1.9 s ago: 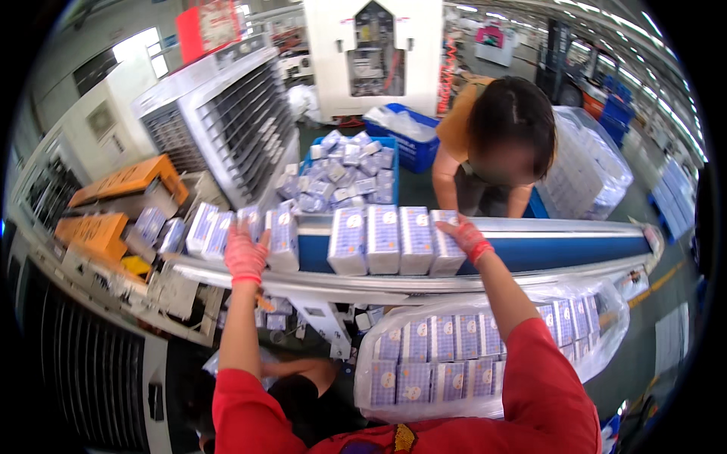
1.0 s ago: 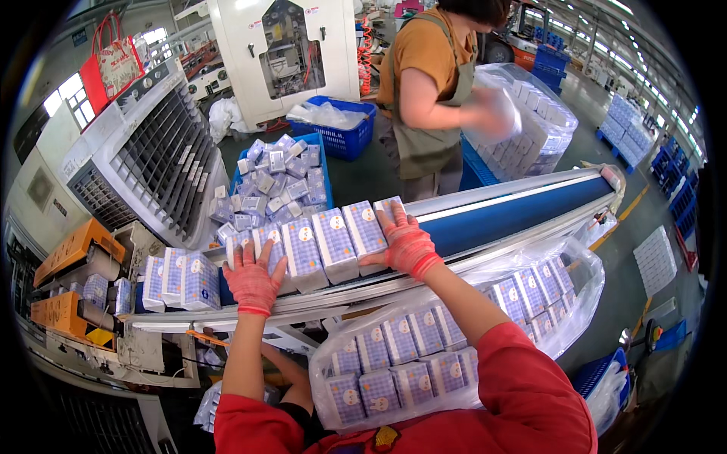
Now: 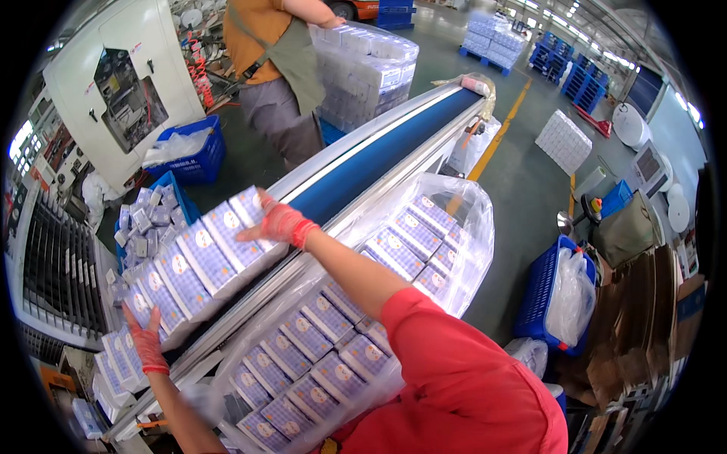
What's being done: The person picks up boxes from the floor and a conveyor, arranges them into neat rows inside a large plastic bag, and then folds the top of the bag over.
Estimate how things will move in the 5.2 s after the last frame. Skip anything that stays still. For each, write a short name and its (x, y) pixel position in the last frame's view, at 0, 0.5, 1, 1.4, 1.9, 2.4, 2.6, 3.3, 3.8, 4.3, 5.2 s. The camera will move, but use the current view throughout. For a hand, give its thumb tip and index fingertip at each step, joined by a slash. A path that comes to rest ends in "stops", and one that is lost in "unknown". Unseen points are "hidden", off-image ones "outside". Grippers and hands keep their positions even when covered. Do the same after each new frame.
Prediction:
row of purple tissue packs: (199, 267) (300, 355) (294, 343) (290, 341) (263, 394) stops
purple checked tissue pack: hidden hidden (328, 337) (301, 383) (301, 383) (301, 383) (294, 375) (240, 417) (222, 409) (247, 415) (256, 421)
purple checked tissue pack: hidden hidden (305, 392) (271, 368) (242, 366) (251, 378) (254, 383) hidden hidden hidden hidden
purple checked tissue pack: hidden hidden (121, 394) (121, 394) (121, 394) (121, 394) (141, 359) (157, 439) outside outside outside
purple checked tissue pack: hidden hidden hidden hidden hidden hidden hidden (122, 424) (122, 424) (122, 424) (149, 345)
left hand: (153, 311)/(123, 300) (259, 406)/(198, 396) (265, 377)/(229, 363) (276, 362)/(252, 350) (231, 355)/(230, 344) (197, 339)/(185, 326) (189, 310)/(162, 296) (173, 426)/(171, 395) outside outside outside
right hand: (239, 241)/(260, 189) (356, 324)/(368, 259) (348, 290)/(347, 265) (333, 328)/(328, 261) (248, 385)/(221, 341) (255, 386)/(249, 358) (296, 376)/(288, 329) (250, 374)/(229, 359) (209, 387)/(193, 361) (236, 411)/(213, 376) (194, 301)/(160, 299)

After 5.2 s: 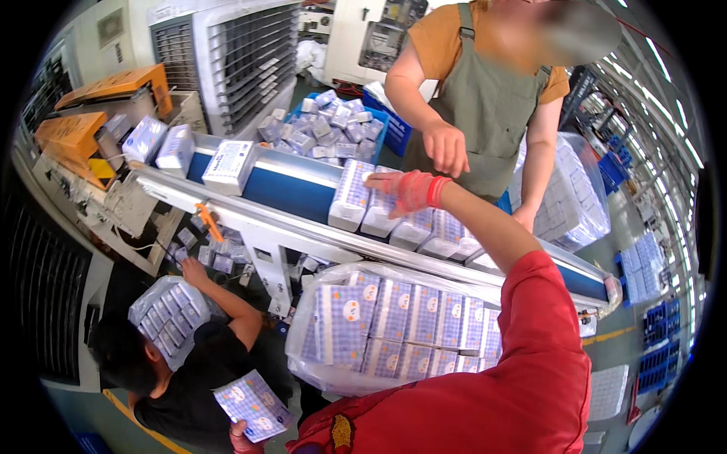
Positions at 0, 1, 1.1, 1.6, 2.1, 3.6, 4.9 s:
purple checked tissue pack: (343, 323) (343, 323) (343, 323) (343, 323) (343, 323) (341, 270) hidden
purple checked tissue pack: (252, 406) outside outside outside hidden hidden hidden
purple checked tissue pack: (352, 195) (347, 418) (341, 432) (371, 236) (366, 354) (333, 281) hidden
left hand: (242, 422)/(247, 406) (357, 451)/(337, 406) (374, 447)/(345, 415) outside outside (337, 265)/(338, 242) (470, 326)/(462, 300)
right hand: (388, 215)/(363, 181) (365, 392)/(351, 356) (381, 388)/(362, 363) (343, 228)/(347, 191) (354, 313)/(373, 252) (326, 289)/(336, 277) (525, 350)/(527, 345)

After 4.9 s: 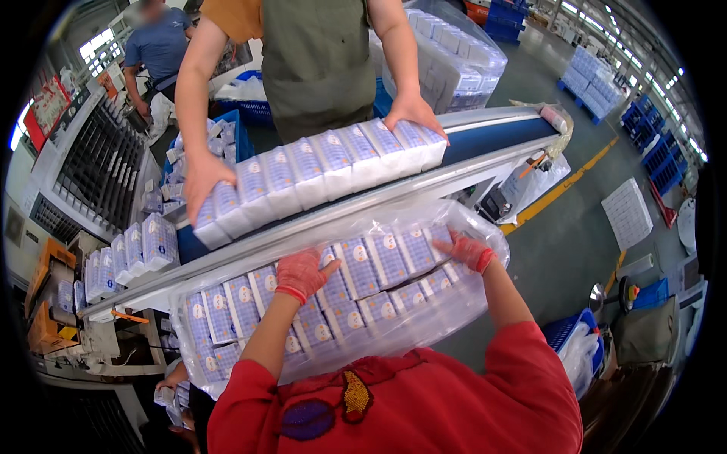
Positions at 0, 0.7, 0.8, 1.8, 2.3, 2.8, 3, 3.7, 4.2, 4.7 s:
row of purple tissue packs: (131, 254) (131, 254) (131, 254) (131, 254) (136, 250) (128, 252) (112, 258) (117, 254) (128, 240) (153, 232)
left hand: (338, 264)/(319, 243) (350, 298)/(333, 246) (351, 297)/(334, 245) (192, 306)/(176, 290) (146, 263)/(140, 254) (146, 263)/(133, 250) (147, 271)/(133, 253) (120, 264)/(118, 255) (180, 248)/(163, 223) (140, 252)/(121, 254)
right hand: (434, 245)/(447, 231) (463, 274)/(478, 248) (458, 276)/(472, 252) (426, 263)/(421, 239) (292, 184)/(307, 145) (216, 216)/(244, 184) (202, 226)/(222, 187) (228, 230)/(242, 181) (222, 231)/(233, 182) (247, 192)/(287, 154)

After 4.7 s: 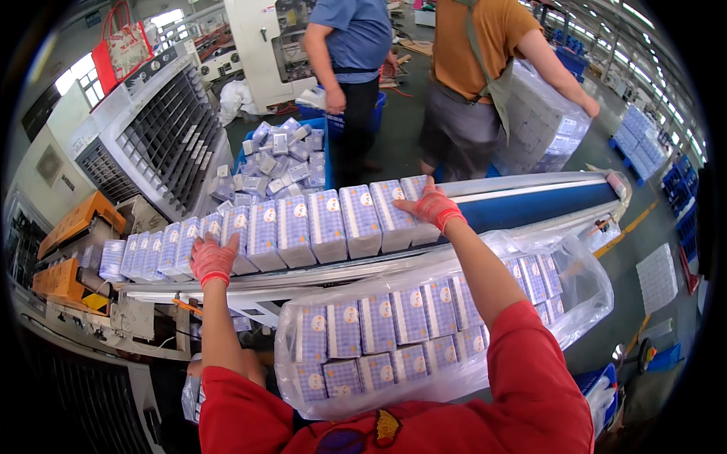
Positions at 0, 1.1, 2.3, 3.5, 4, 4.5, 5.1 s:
large clear plastic bag: (437, 323) (437, 323) (437, 323) (466, 333) (463, 343) (442, 344) (435, 356)
row of purple tissue packs: (327, 226) (406, 213) (507, 182) (515, 332) (503, 362) (503, 362) (473, 370)
left hand: (237, 240)/(206, 235) (345, 221)/(299, 198) (404, 192)/(377, 143) (567, 327)/(550, 287) (417, 328)/(409, 306) (417, 378)/(405, 352) (392, 407)/(360, 351)
right hand: (396, 207)/(431, 179) (448, 202)/(466, 170) (533, 178)/(544, 151) (596, 302)/(597, 295) (585, 316)/(591, 297) (544, 310)/(554, 298) (448, 430)/(439, 425)

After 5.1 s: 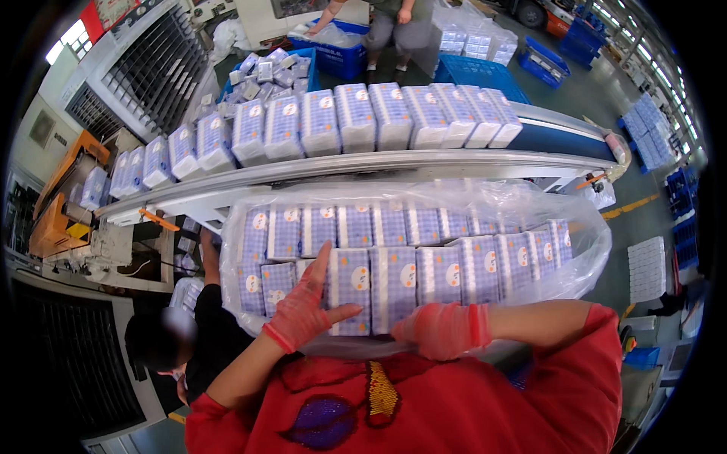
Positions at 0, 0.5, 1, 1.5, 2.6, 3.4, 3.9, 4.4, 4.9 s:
large clear plastic bag: (409, 267) (386, 267) (386, 267) (386, 267) (359, 265) (299, 279) (351, 264) (364, 250) (363, 255)
row of purple tissue packs: (449, 276) (433, 278) stops
three purple tissue packs: (250, 132) (250, 132) (320, 124) (203, 174) (239, 283) (236, 291) (259, 292) stops
row of purple tissue packs: hidden hidden (344, 132) (344, 132) (344, 132) (344, 132) (344, 132) (344, 132) (358, 141)
left hand: (356, 316)/(324, 246) (303, 265)/(302, 229) (321, 122)/(285, 103) (208, 214)/(148, 153) (225, 298)/(225, 285) (173, 298)/(164, 273) (261, 264)/(269, 251) (264, 195)/(259, 166) (282, 143)/(266, 130)
right hand: (418, 352)/(409, 345) (388, 225)/(390, 210) (338, 121)/(387, 100) (260, 200)/(300, 119) (219, 277)/(224, 247) (214, 296)/(208, 266) (303, 277)/(317, 268) (466, 147)/(465, 133) (417, 117)/(443, 107)

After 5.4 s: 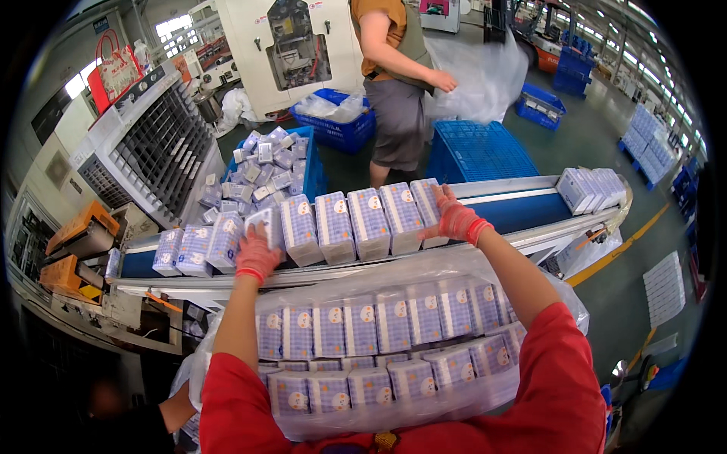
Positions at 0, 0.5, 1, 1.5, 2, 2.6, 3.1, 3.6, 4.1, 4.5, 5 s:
row of purple tissue packs: (350, 225) (352, 221) (364, 219) (374, 201) (394, 322) (407, 312) (439, 307) (423, 319) stops
three purple tissue packs: (197, 249) (197, 249) (197, 249) (197, 249) (197, 249) (197, 249) (197, 249) (381, 218) (414, 214) (427, 213) (282, 239)
left hand: (274, 250)/(254, 225) (347, 252)/(336, 219) (308, 228)/(272, 210) (310, 217)/(275, 189) (313, 352)/(274, 298) (316, 343)/(286, 300) (351, 333)/(326, 294) (367, 219)/(352, 210) (389, 216)/(353, 203) (411, 209)/(389, 194) (250, 281)/(192, 208)
right hand: (420, 240)/(436, 185) (403, 249)/(420, 193) (426, 204)/(459, 182) (441, 193)/(451, 166) (489, 310)/(500, 270) (502, 319)/(518, 292) (517, 328)/(531, 300) (433, 195)/(439, 188) (413, 208)/(423, 197) (452, 197)/(467, 184) (310, 266)/(342, 188)

